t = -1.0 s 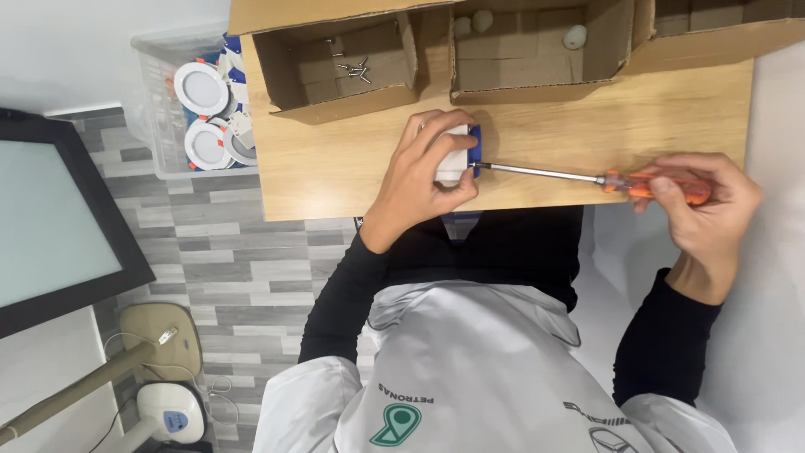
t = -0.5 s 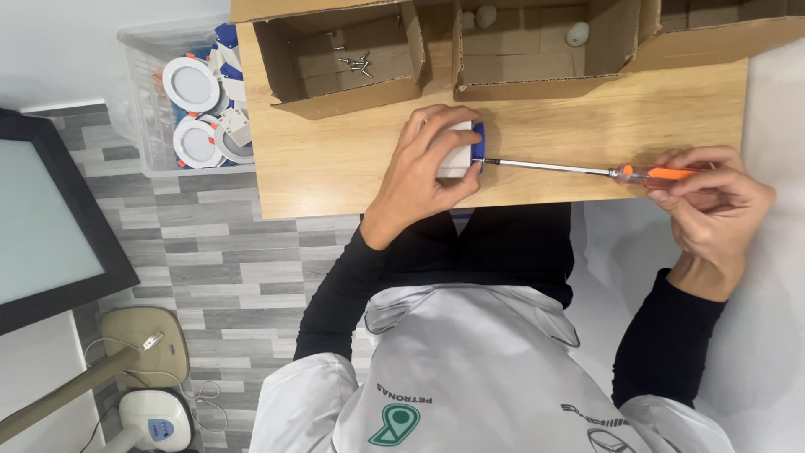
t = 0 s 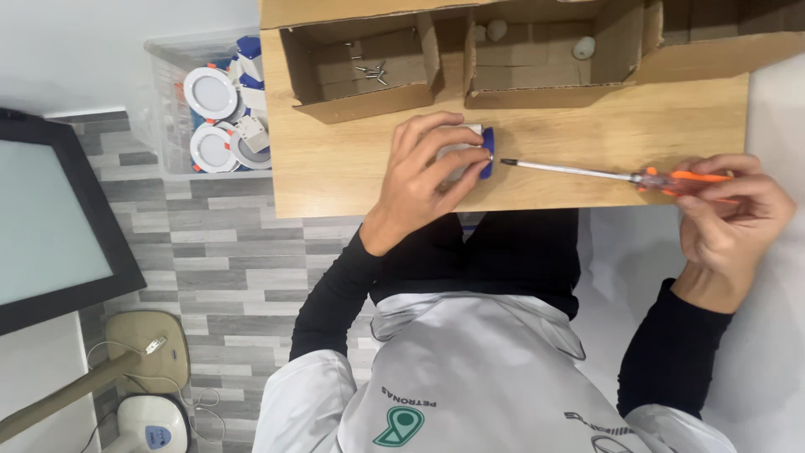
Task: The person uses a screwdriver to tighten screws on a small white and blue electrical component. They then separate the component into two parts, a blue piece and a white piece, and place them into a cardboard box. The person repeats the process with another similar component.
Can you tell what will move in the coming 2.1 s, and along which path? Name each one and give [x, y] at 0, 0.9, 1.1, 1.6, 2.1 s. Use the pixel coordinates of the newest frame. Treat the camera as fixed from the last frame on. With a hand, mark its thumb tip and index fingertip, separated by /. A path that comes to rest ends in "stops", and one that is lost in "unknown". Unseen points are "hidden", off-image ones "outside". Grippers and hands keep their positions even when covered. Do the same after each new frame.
orange-handled screwdriver: [625, 177] [649, 173] [639, 181] [644, 171] [635, 183]
left hand: [487, 161]/[482, 156] [483, 168]/[465, 128] [493, 177]/[472, 121] [500, 174]/[486, 131] [507, 175]/[496, 148]
right hand: [680, 194]/[707, 199] [738, 173]/[752, 163] [736, 177]/[738, 167] [740, 172]/[745, 172] [728, 185]/[732, 179]

